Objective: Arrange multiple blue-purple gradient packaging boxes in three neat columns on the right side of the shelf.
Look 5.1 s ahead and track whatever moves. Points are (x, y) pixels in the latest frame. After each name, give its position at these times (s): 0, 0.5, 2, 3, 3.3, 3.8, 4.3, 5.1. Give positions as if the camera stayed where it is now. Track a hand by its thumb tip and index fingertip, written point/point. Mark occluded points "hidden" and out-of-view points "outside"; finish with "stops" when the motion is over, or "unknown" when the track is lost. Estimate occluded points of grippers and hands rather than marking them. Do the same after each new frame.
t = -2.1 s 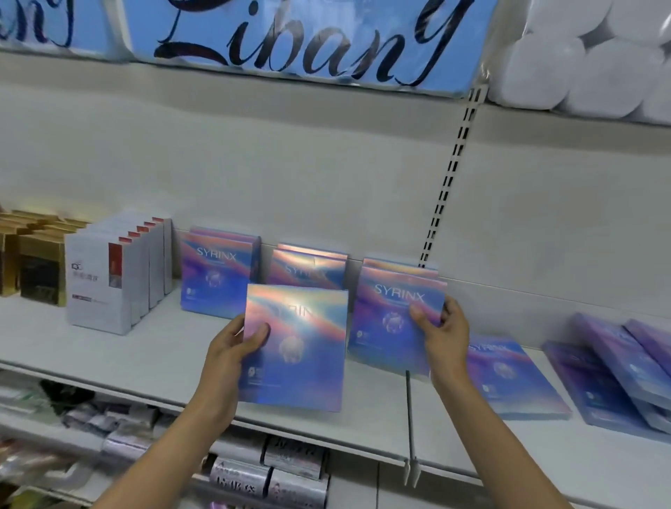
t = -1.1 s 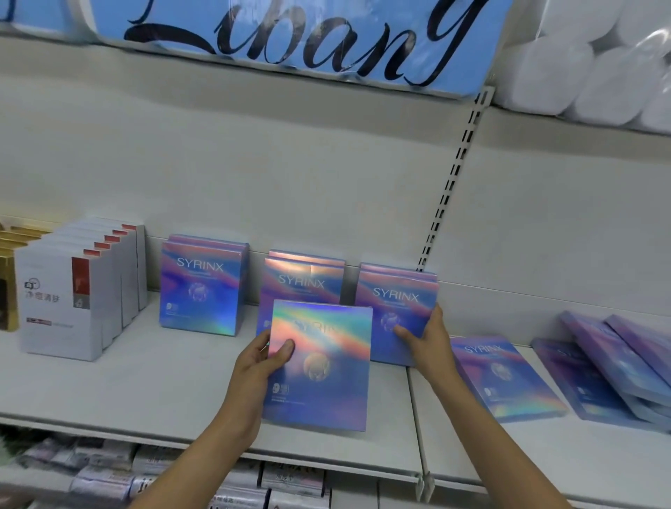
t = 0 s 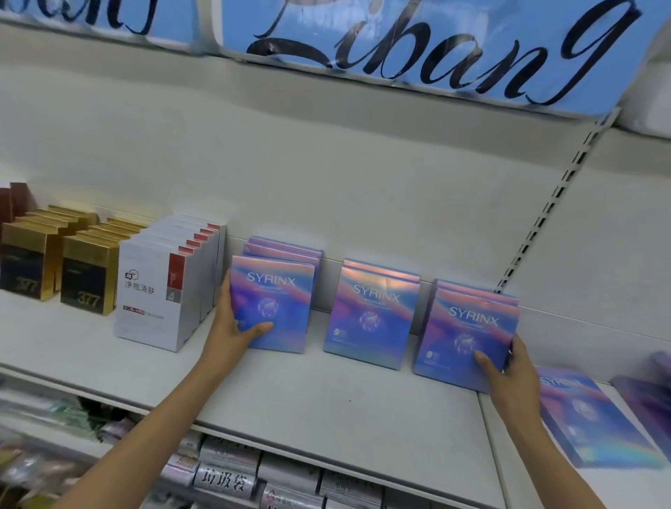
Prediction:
blue-purple SYRINX box: (465, 341) (462, 340) (465, 317) stops
blue-purple SYRINX box: (592, 417) (592, 417) (643, 438) (593, 425) (532, 416) (391, 350) (373, 336) (368, 326)
blue-purple SYRINX box: outside outside outside (636, 425) (586, 412) (512, 377) (498, 376) (481, 380)
left hand: (271, 323)/(238, 274) (270, 320)/(240, 275) (655, 438)/(637, 420) (661, 447)/(614, 410) (570, 417)/(541, 391) (379, 345)/(374, 333) (378, 341)/(342, 304) (357, 332)/(339, 298)
right hand: (476, 351)/(495, 336) (481, 357)/(498, 337) outside outside (637, 433)/(619, 397) (546, 387)/(551, 367) (526, 377)/(534, 364) (508, 383)/(520, 370)

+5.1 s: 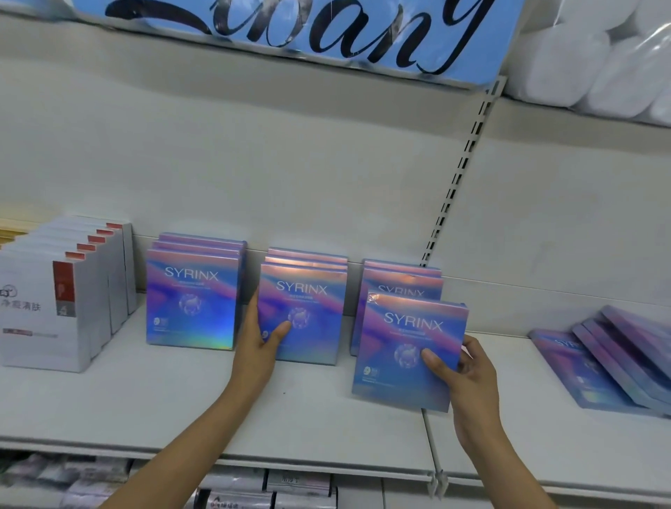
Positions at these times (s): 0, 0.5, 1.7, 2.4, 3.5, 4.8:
blue-purple SYRINX box: (409, 352) (406, 337) (404, 323) stops
blue-purple SYRINX box: (642, 336) (642, 336) (642, 336) (642, 336) (642, 336) (633, 349)
left hand: (286, 322)/(266, 288) (288, 322)/(267, 288) (319, 330)/(313, 294) (582, 407)/(581, 370) (649, 363)/(622, 340) outside/(663, 347)
right hand: (428, 352)/(440, 337) (422, 337)/(437, 326) (435, 336)/(459, 305) (631, 427)/(630, 386) outside outside

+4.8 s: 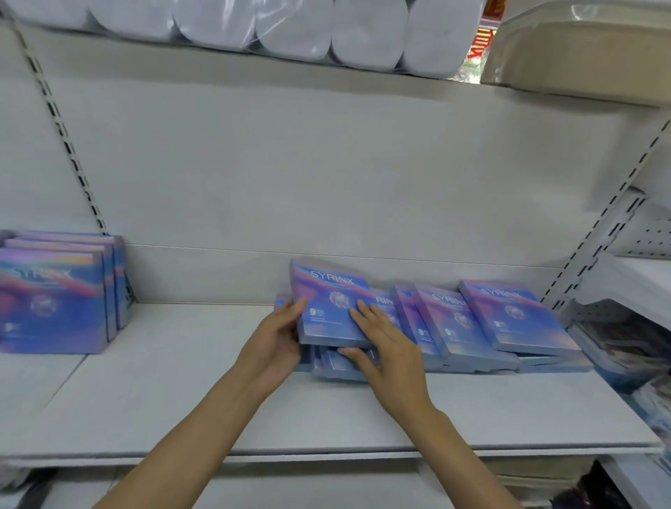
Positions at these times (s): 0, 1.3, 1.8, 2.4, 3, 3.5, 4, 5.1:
blue-purple SYRINX box: (334, 304) (272, 298) (213, 313) (49, 357) outside outside outside outside
blue-purple SYRINX box: (338, 360) (240, 371) (123, 395) outside outside outside outside outside
left hand: (309, 302)/(321, 298) (247, 328)/(239, 305) (101, 362)/(113, 341) outside outside outside outside outside
right hand: (344, 344)/(351, 308) (302, 323)/(311, 282) (225, 333)/(234, 303) outside/(11, 353) outside outside outside outside

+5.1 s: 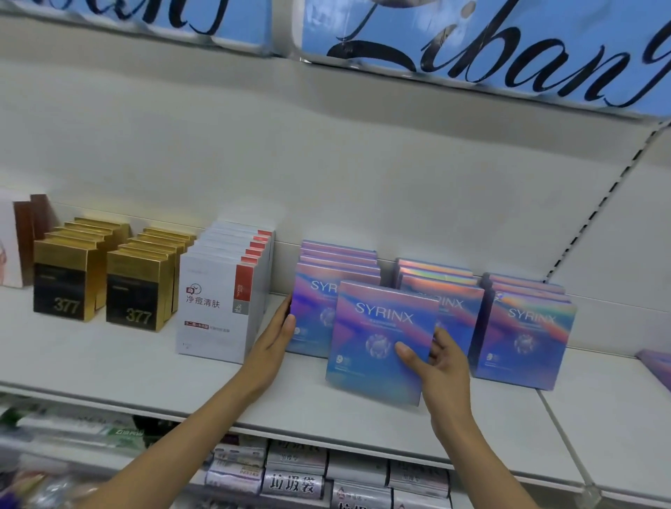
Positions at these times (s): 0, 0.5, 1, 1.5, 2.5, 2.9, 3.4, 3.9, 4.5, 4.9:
blue-purple SYRINX box: (381, 342) (326, 328) (331, 328) (330, 323) stops
blue-purple SYRINX box: (316, 310) (337, 270) (337, 270) (337, 270) hidden hidden hidden hidden hidden hidden
left hand: (298, 319)/(296, 293) (306, 325)/(297, 294) (308, 327)/(302, 296) (308, 323)/(294, 291) (598, 468)/(605, 426) outside outside outside outside outside
right hand: (395, 350)/(410, 342) (335, 328)/(350, 307) (350, 326)/(373, 293) (348, 324)/(363, 295) (653, 489)/(654, 445) outside outside outside outside outside

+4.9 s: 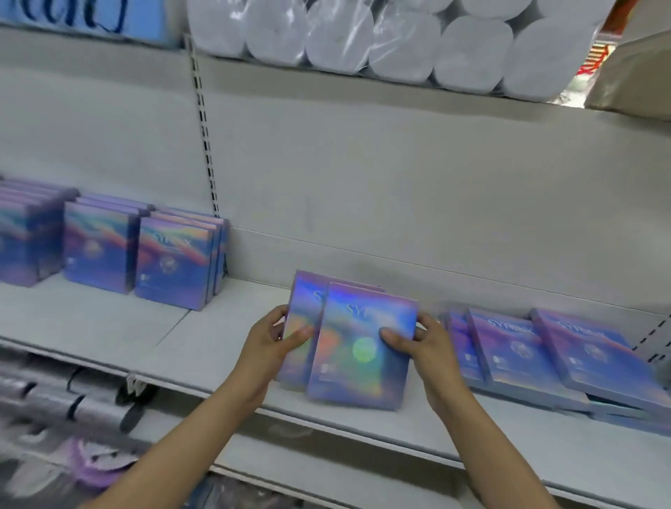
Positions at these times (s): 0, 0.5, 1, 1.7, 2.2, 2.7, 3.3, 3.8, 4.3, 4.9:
blue-purple SYRINX box: (363, 346) (282, 334) (140, 333) (134, 284) (160, 280) (141, 294) (146, 268) (156, 271) (162, 271) (162, 268)
blue-purple SYRINX box: (303, 329) (171, 339) (7, 337) (31, 278) (84, 267) (99, 259) (103, 261) (103, 261) (92, 258) (89, 254)
left hand: (317, 330)/(310, 313) (137, 344)/(137, 336) outside outside (65, 269)/(33, 223) (68, 261)/(53, 226) (71, 268)/(55, 231) (68, 263)/(62, 233) (62, 261)/(35, 218) (72, 284)/(88, 260)
right hand: (382, 338)/(393, 319) (294, 320)/(313, 301) (139, 317)/(162, 299) (125, 266)/(149, 253) (156, 266)/(172, 254) (135, 280)/(157, 271) (146, 254)/(162, 246) (140, 267)/(192, 243) (151, 271)/(187, 252) (96, 293)/(116, 266)

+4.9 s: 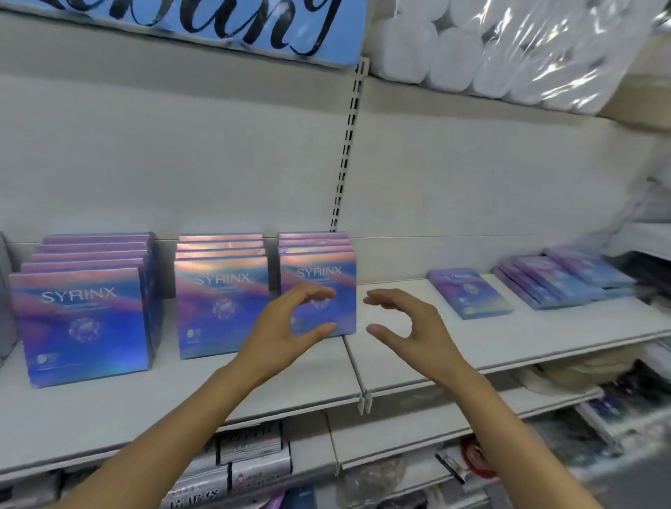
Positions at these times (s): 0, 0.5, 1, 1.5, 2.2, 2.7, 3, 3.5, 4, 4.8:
blue-purple SYRINX box: (469, 293) (469, 293) (469, 293) (469, 293) (432, 306) (444, 309) (421, 298) (340, 371) (117, 475) (76, 361)
blue-purple SYRINX box: (554, 278) (554, 278) (554, 278) (555, 279) (468, 298) (465, 296) (451, 287) (384, 330) (262, 378) (234, 331)
left hand: (333, 326)/(333, 299) (436, 340)/(436, 314) (520, 334)/(514, 312) (482, 317)/(486, 299) (460, 289)/(426, 282) (465, 295)/(461, 276) (459, 297)/(436, 282) (354, 371)/(340, 367) outside (4, 368)/(2, 354)
right hand: (370, 325)/(369, 295) (467, 350)/(466, 322) (566, 335)/(560, 313) (557, 303)/(558, 285) (489, 289)/(491, 280) (485, 292)/(485, 281) (478, 293)/(473, 279) (415, 330)/(408, 310) (290, 381)/(290, 353) (235, 336)/(254, 307)

